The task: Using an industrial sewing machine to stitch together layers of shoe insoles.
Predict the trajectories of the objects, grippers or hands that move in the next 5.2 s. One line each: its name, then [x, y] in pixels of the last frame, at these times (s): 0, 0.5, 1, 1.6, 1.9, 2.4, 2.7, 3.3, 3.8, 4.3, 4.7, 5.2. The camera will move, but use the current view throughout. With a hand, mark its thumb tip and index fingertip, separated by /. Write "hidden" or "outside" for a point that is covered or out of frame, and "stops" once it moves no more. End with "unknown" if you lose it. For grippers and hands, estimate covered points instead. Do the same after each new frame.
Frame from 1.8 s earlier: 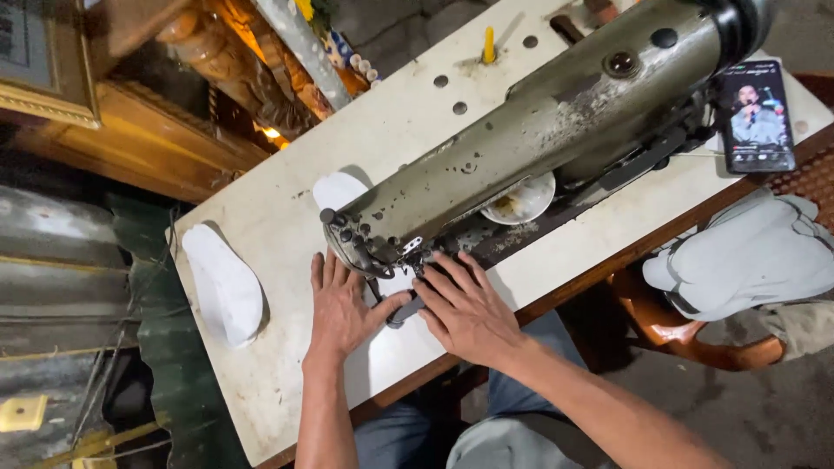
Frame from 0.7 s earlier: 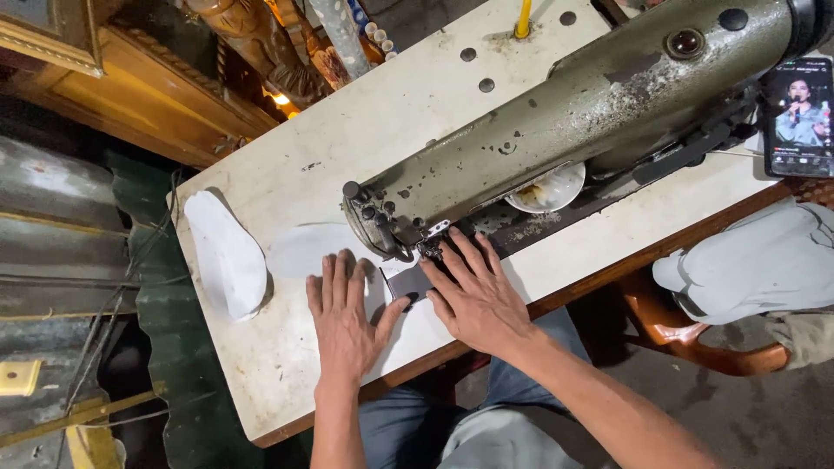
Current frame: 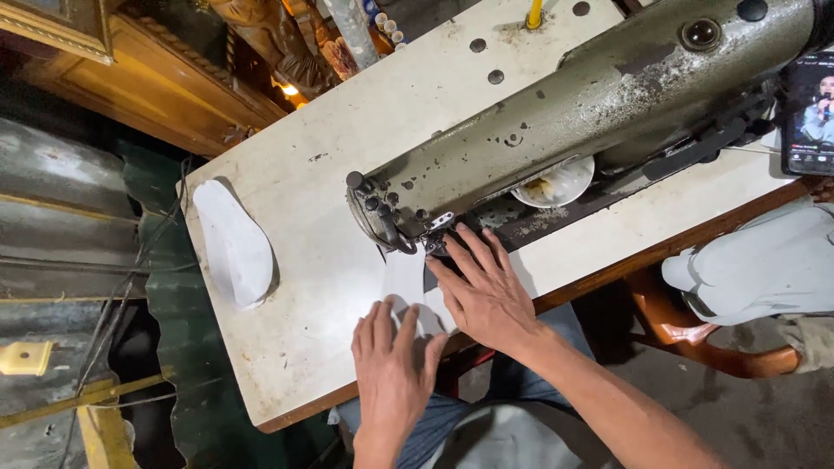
white layered shoe insole: [409, 297] [430, 312] [428, 299] [425, 285] [422, 279] [419, 270] [414, 261] [408, 246] [402, 237] [399, 230] [398, 225] [394, 221]
left hand: [441, 337]/[412, 306] [460, 379]/[435, 342] [456, 364]/[432, 334] [464, 344]/[439, 319] [463, 337]/[437, 314] [449, 330]/[426, 305] [436, 328]/[417, 300] [418, 319]/[405, 284] [415, 312]/[399, 269] [414, 307]/[397, 264] [413, 302]/[395, 261] [413, 295]/[392, 256]
right hand: [442, 287]/[428, 259] [443, 283]/[427, 260] [446, 284]/[430, 268] [449, 280]/[436, 265] [451, 278]/[438, 263] [454, 277]/[441, 264] [449, 280]/[440, 266] [441, 290]/[438, 275] stops

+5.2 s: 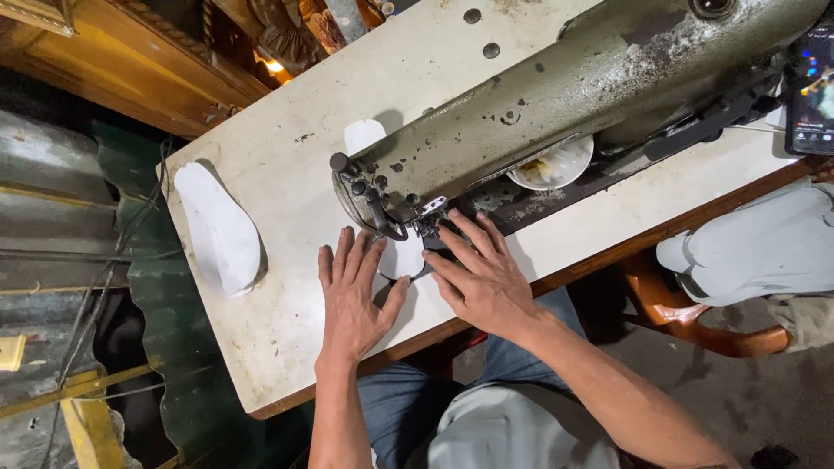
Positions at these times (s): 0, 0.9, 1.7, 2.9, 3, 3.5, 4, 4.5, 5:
white layered shoe insole: [386, 203] [366, 190] [338, 254] [418, 280] [417, 278] [414, 264] [409, 249] [401, 239] [395, 227]
left hand: [407, 280]/[385, 240] [408, 262]/[383, 225] [412, 280]/[377, 252] [458, 348]/[440, 315] [459, 346]/[440, 313] [449, 330]/[428, 295] [446, 311]/[419, 276] [445, 299]/[406, 257] [434, 291]/[402, 247]
right hand: [435, 272]/[426, 259] [429, 275]/[425, 254] [422, 284]/[423, 254] [442, 268]/[440, 246] unknown

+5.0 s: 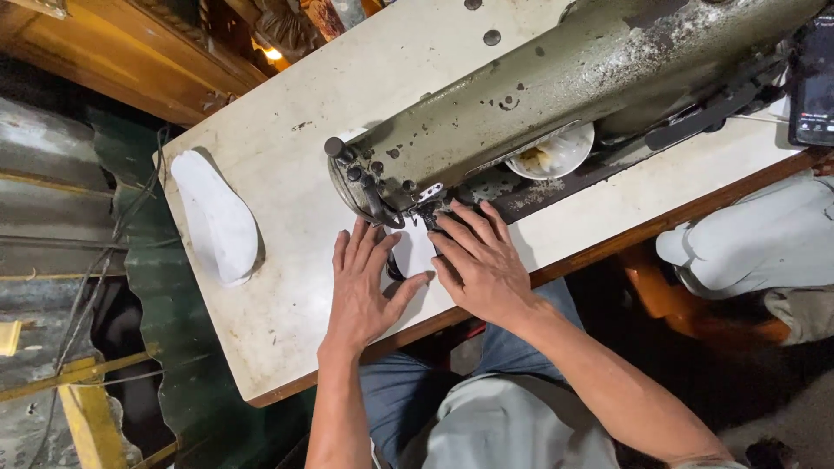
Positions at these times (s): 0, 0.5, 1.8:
white layered shoe insole: [392, 215] [383, 199] [372, 177]
left hand: [432, 280]/[399, 236] [425, 268]/[388, 225] [409, 244]/[379, 196]

